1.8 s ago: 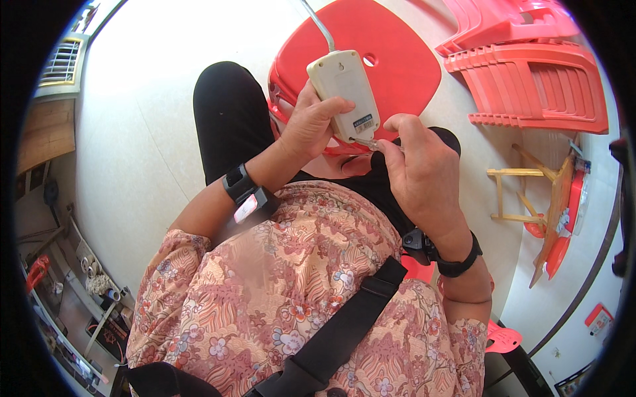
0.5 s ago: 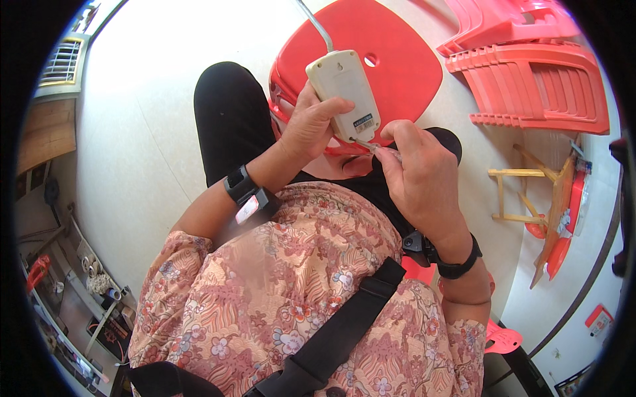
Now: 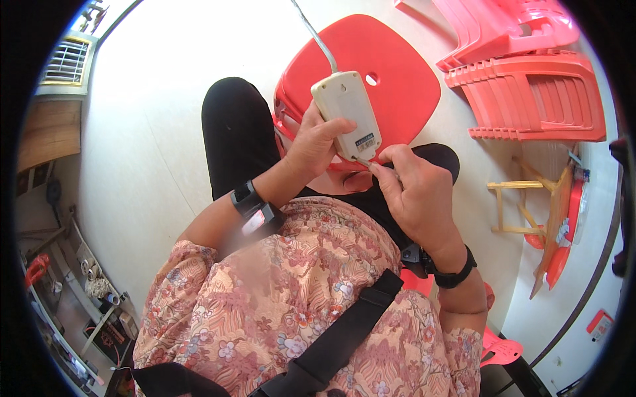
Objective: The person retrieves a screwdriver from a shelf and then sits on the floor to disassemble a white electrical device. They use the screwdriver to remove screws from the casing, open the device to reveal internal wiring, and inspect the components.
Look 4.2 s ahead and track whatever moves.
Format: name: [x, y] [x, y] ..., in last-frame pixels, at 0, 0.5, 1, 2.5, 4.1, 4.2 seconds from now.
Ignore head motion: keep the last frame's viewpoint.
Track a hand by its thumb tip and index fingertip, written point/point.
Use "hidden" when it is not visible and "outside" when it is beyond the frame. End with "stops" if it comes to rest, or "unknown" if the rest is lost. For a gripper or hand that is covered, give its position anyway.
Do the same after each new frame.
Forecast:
cream power strip body with cord: [344, 116] [345, 115] [336, 109] [358, 109] stops
white power strip back cover: [349, 115] [350, 114] [342, 108] [370, 104] stops
clear-handled tester screwdriver: [374, 167] [380, 169] [412, 154] hidden hidden hidden
left hand: [353, 122]/[348, 92] [354, 122]/[349, 91] [346, 116]/[342, 84] [361, 110]/[358, 77] stops
right hand: [379, 173]/[388, 163] [381, 179]/[387, 162] [421, 161]/[426, 147] [368, 134]/[391, 102] stops

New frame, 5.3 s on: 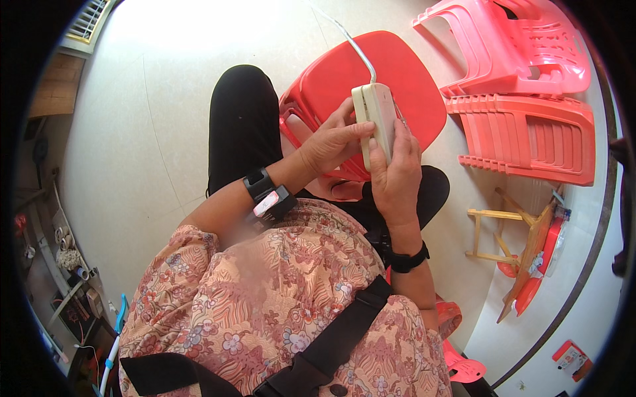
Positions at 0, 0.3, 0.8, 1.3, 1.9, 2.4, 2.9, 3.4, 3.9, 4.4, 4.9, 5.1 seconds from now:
cream power strip body with cord: [368, 125] [369, 123] [349, 115] [339, 124] [353, 164] [354, 170] [350, 171] [349, 173] [350, 177] [350, 174] [351, 171] [349, 164]
white power strip back cover: [383, 123] [385, 121] [367, 113] [352, 124] [370, 166] [370, 173] [365, 174] [364, 176] [366, 181] [367, 177] [368, 174] [366, 166]
clear-handled tester screwdriver: [401, 117] [403, 121] [405, 126] [434, 127] [422, 148] [412, 154] [410, 156] [408, 149] [412, 152] [408, 155] [407, 163] [424, 157]
left hand: [373, 122]/[375, 95] [374, 121]/[377, 93] [344, 108]/[360, 88] [325, 117]/[351, 102] [345, 162]/[372, 136] [348, 169]/[375, 143] [343, 172]/[372, 143] [342, 172]/[371, 146] [345, 176]/[372, 150] [346, 171]/[374, 148] [346, 169]/[373, 145] [345, 162]/[370, 139]
right hand: [372, 143]/[398, 121] [375, 141]/[400, 119] [407, 137]/[425, 124] [436, 146]/[440, 143] [446, 161]/[455, 150] [418, 161]/[438, 151] [406, 161]/[431, 154] [416, 152]/[427, 140] [413, 150]/[431, 126] [411, 158]/[426, 130] [422, 179]/[426, 161] [444, 175]/[448, 160]

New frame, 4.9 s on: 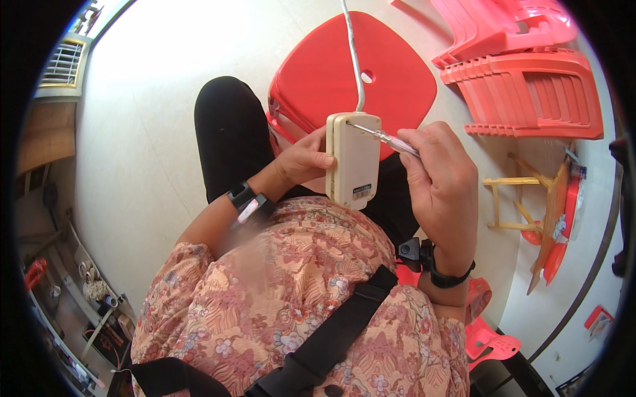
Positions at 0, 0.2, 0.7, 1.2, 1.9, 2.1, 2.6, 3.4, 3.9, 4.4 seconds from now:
cream power strip body with cord: [341, 160] [338, 154] [334, 137] [341, 128] [343, 128] [342, 128] [340, 139] [340, 158] stops
white power strip back cover: [359, 160] [356, 152] [351, 134] [358, 122] [358, 121] [358, 121] [356, 134] [356, 157] [357, 159] [361, 161]
clear-handled tester screwdriver: [390, 141] [406, 132] [375, 109] [383, 92] [384, 98] [381, 97] [425, 131] [393, 133] [383, 133] [385, 135]
left hand: [333, 159]/[361, 129] [330, 153]/[357, 123] [327, 137]/[348, 104] [334, 136]/[348, 92] [340, 134]/[346, 90] [339, 132]/[347, 89] [332, 141]/[352, 98] [328, 164]/[360, 125] [330, 166]/[362, 123] [336, 165]/[365, 120]
right hand: [410, 156]/[410, 136] [433, 147]/[433, 130] [373, 140]/[383, 117] [349, 147]/[379, 101] [350, 144]/[382, 104] [348, 144]/[382, 103] [420, 141]/[437, 117] [400, 137]/[410, 121] [383, 131]/[397, 122] [380, 134]/[402, 130]

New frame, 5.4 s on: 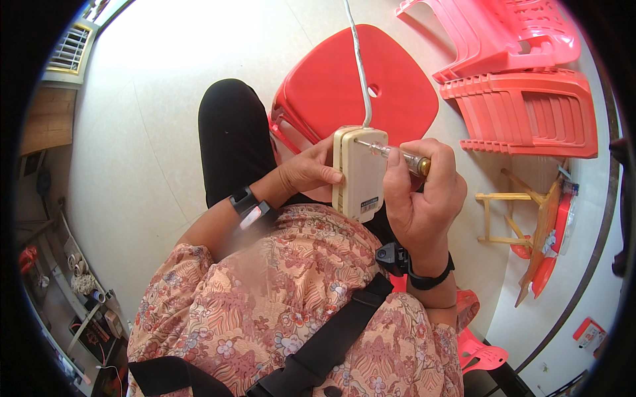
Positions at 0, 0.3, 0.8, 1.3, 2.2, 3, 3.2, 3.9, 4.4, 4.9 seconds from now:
cream power strip body with cord: [348, 173] [348, 173] [348, 172] [347, 172] [347, 174] [343, 173] [348, 173] [359, 181] [349, 168] [347, 164]
clear-handled tester screwdriver: [393, 154] [392, 153] [394, 151] [394, 148] [394, 151] [393, 155] [393, 155] [393, 152] [393, 139] [389, 135]
left hand: [344, 177]/[371, 133] [344, 176]/[369, 134] [344, 175]/[369, 135] [344, 176]/[370, 135] [342, 177]/[370, 138] [330, 175]/[362, 142] [330, 175]/[361, 143] [339, 177]/[368, 139] [344, 171]/[370, 130] [342, 165]/[371, 125]
right hand: [392, 153]/[407, 152] [388, 157]/[406, 152] [390, 148]/[410, 152] [396, 141]/[415, 142] [390, 144]/[408, 125] [392, 157]/[406, 155] [392, 151]/[404, 152] [390, 155]/[407, 148] [394, 139]/[406, 117] [391, 135]/[398, 112]

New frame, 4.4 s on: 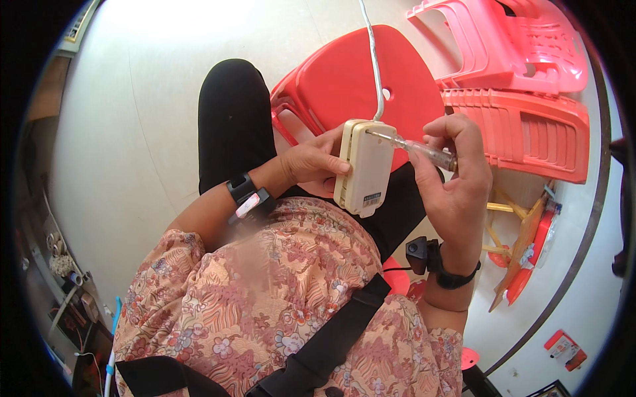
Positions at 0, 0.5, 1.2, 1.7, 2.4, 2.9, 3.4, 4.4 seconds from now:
cream power strip body with cord: [355, 167] [354, 162] [356, 158] [352, 148] [347, 134] [334, 146] [332, 165] [353, 156]
white power strip back cover: [373, 169] [373, 163] [374, 160] [372, 147] [406, 115] [401, 116] [400, 110] [400, 110]
clear-handled tester screwdriver: [414, 148] [411, 144] [410, 144] [404, 143] [414, 125] [416, 124] [401, 109] [411, 99]
left hand: [353, 170]/[379, 131] [353, 165]/[381, 126] [355, 162]/[379, 120] [350, 146]/[371, 106] [331, 131]/[358, 107] [316, 141]/[350, 120] [305, 153]/[345, 145] [339, 139]/[356, 144]
right hand: [415, 148]/[432, 130] [413, 143]/[425, 124] [431, 152]/[433, 142] [364, 169]/[410, 122] [387, 132]/[423, 111] [392, 129]/[422, 115] [378, 114]/[372, 119] [385, 105]/[386, 110]

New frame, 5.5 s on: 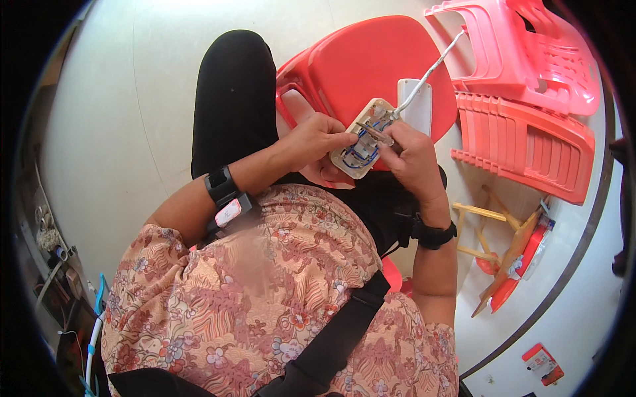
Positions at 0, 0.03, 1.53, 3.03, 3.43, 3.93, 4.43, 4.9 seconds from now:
clear-handled tester screwdriver: [381, 136] [382, 136] [404, 123] [398, 131] [417, 124] [415, 124] [416, 125] [421, 125]
left hand: [356, 136]/[356, 147] [357, 136]/[356, 147] [355, 131]/[355, 145] [350, 129]/[353, 144] [348, 127]/[352, 142] [343, 124]/[352, 141] unknown
right hand: [383, 146]/[386, 139] [384, 145]/[387, 139] [392, 134]/[394, 134] [391, 137]/[391, 128] [399, 129]/[401, 126] stops

